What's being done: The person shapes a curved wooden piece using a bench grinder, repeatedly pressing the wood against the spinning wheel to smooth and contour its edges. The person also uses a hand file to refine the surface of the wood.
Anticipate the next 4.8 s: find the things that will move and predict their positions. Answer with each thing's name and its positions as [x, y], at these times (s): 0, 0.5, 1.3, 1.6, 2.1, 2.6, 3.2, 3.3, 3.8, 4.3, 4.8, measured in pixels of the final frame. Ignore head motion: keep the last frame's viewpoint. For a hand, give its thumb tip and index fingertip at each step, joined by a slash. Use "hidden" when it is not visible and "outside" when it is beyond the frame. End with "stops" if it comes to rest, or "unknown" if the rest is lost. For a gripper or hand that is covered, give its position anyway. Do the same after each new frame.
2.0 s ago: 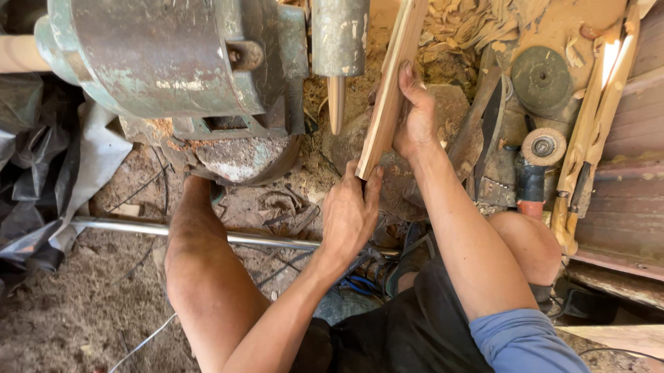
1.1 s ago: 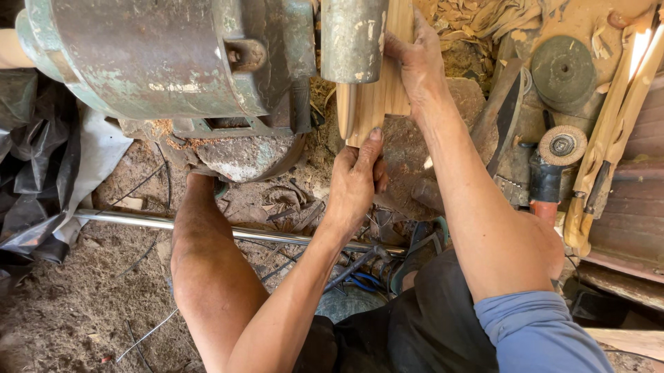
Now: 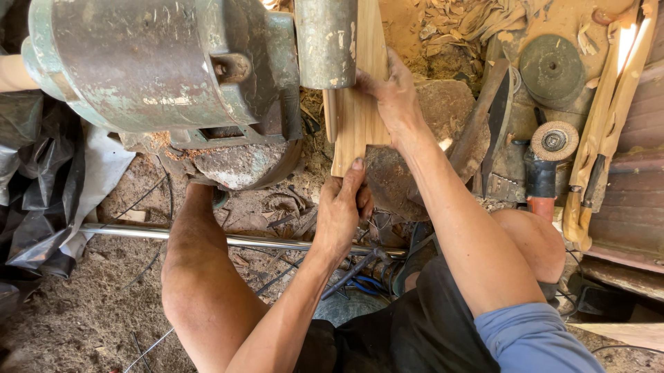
curved wooden knife sheath: [364, 66] [365, 41] [367, 35] [364, 37] [361, 46] [392, 56] [377, 44] [376, 45] [366, 48] [363, 49] [361, 55]
left hand: [358, 161]/[361, 195] [362, 135]/[364, 172] [363, 124]/[366, 156] [359, 126]/[363, 160] [355, 138]/[357, 174] [379, 151]/[357, 151] [364, 126]/[368, 154] [364, 126]/[368, 154] [357, 134]/[359, 168] [357, 139]/[359, 172] [358, 148]/[364, 175]
right hand: [355, 78]/[374, 49] [352, 41]/[391, 9] [354, 23]/[361, 4] [354, 25]/[362, 5] [354, 40]/[372, 10] [403, 42]/[404, 24] [368, 27]/outside [366, 28]/outside [358, 40]/[382, 12] [351, 45]/[371, 14] [355, 56]/[373, 24]

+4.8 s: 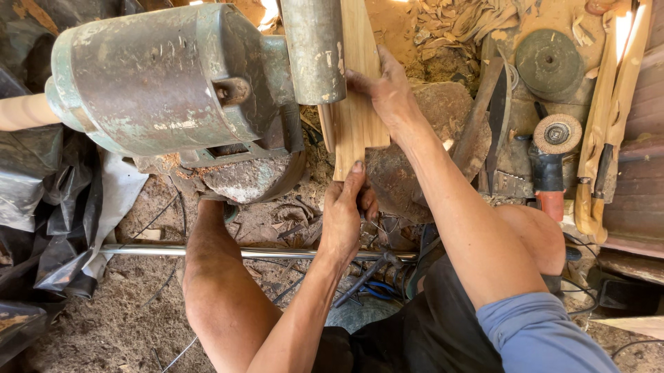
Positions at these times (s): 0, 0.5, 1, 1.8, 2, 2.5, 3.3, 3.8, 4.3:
curved wooden knife sheath: [356, 75] [359, 70] [358, 74] [359, 95] [358, 99] [357, 111] [384, 142] [365, 93] [364, 82]
left hand: [358, 163]/[365, 189] [359, 157]/[365, 175] [354, 159]/[361, 178] [357, 189]/[364, 205] [358, 198]/[366, 214] [359, 213]/[365, 228] [406, 234]/[410, 216] [364, 176]/[371, 193] [356, 165]/[364, 177]
right hand: [351, 75]/[367, 44] [350, 65]/[364, 37] [352, 67]/[364, 37] [349, 102]/[366, 68] [350, 111]/[366, 77] [348, 127]/[365, 91] [385, 125]/[377, 134] [353, 85]/[381, 47] [353, 73]/[362, 37]

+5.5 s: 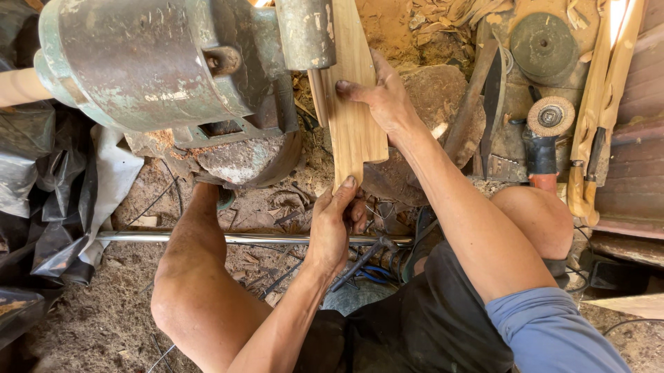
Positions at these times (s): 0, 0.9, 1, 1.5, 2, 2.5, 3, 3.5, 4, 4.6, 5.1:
curved wooden knife sheath: [351, 83] [356, 114] [356, 115] [360, 131] [353, 112] [350, 91] [379, 83] [420, 82] [415, 83] [400, 99] [380, 70]
left hand: [350, 179]/[358, 192] [365, 220]/[375, 230] [366, 223]/[376, 233] [373, 241]/[382, 257] [362, 220]/[369, 237] [353, 188]/[360, 202] [371, 181]/[361, 186] [406, 204]/[385, 208] [432, 205]/[403, 197] [426, 185]/[418, 176] [379, 159]/[391, 172]
right hand: [340, 89]/[359, 49] [350, 128]/[363, 86] [350, 131]/[366, 89] [352, 148]/[363, 103] [347, 125]/[358, 88] [344, 99]/[367, 57] [395, 47]/[376, 49] [446, 47]/[394, 47] [435, 46]/[395, 54] [399, 72]/[384, 95] [370, 59]/[380, 46]

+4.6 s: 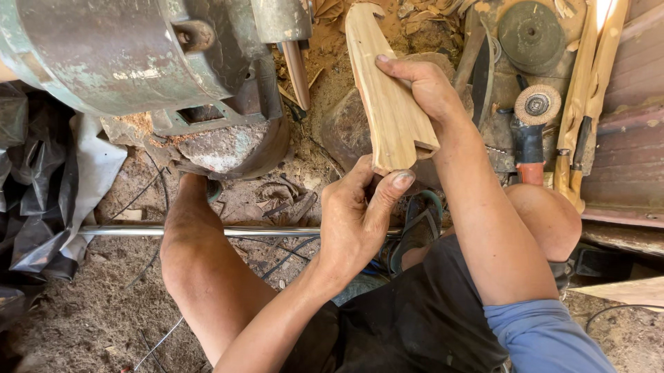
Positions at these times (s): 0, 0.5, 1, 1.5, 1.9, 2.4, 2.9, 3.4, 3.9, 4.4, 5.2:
curved wooden knife sheath: [382, 85] [362, 56] [332, 32] [332, 33] [334, 45] [336, 72] [337, 92] [351, 113] [454, 81] [438, 79] [419, 94]
left hand: [407, 173]/[401, 163] [362, 148]/[375, 161] [323, 125]/[338, 144] [322, 127]/[336, 149] [324, 143]/[339, 161] [331, 174]/[343, 193] [339, 206]/[350, 225] [364, 238]/[377, 249] [367, 234]/[349, 199] [376, 218]/[352, 181] [386, 227]/[367, 188]
right hand: [382, 59]/[368, 83] [353, 46]/[365, 32] [326, 18]/outside [328, 20]/outside [326, 44]/[354, 8] [320, 75]/[349, 34] [328, 104]/[357, 64] [352, 129]/[360, 101] [441, 112]/[412, 78] [471, 86]/[435, 67] [503, 81]/[422, 70]

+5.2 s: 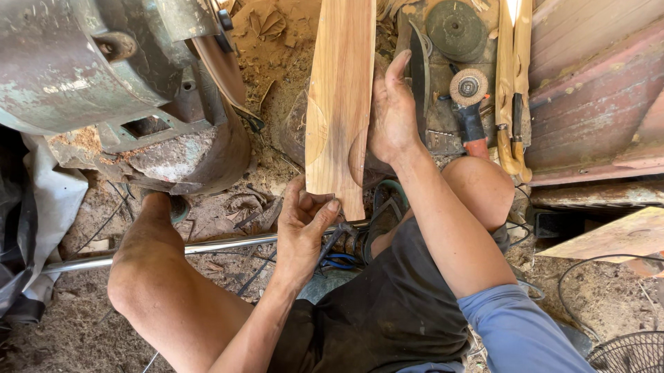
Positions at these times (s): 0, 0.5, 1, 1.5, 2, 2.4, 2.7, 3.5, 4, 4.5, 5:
curved wooden knife sheath: [343, 81] [343, 83] [350, 84] [339, 85] [352, 116] [345, 196] [321, 226] [266, 204] [264, 197] stops
left hand: [335, 205]/[315, 174] [327, 200]/[320, 173] [322, 206]/[324, 176] [314, 197]/[319, 186] [287, 189]/[284, 177] [334, 196]/[300, 150] [313, 200]/[294, 173] [228, 138]/[239, 131] [224, 127]/[234, 122] stops
right hand: [410, 61]/[346, 62] [406, 62]/[352, 55] [381, 68]/[356, 56] [374, 77]/[389, 52] [341, 132]/[338, 108] [329, 137]/[315, 157] [314, 147]/[310, 143] [251, 153]/[256, 136] [246, 144]/[253, 129] stops

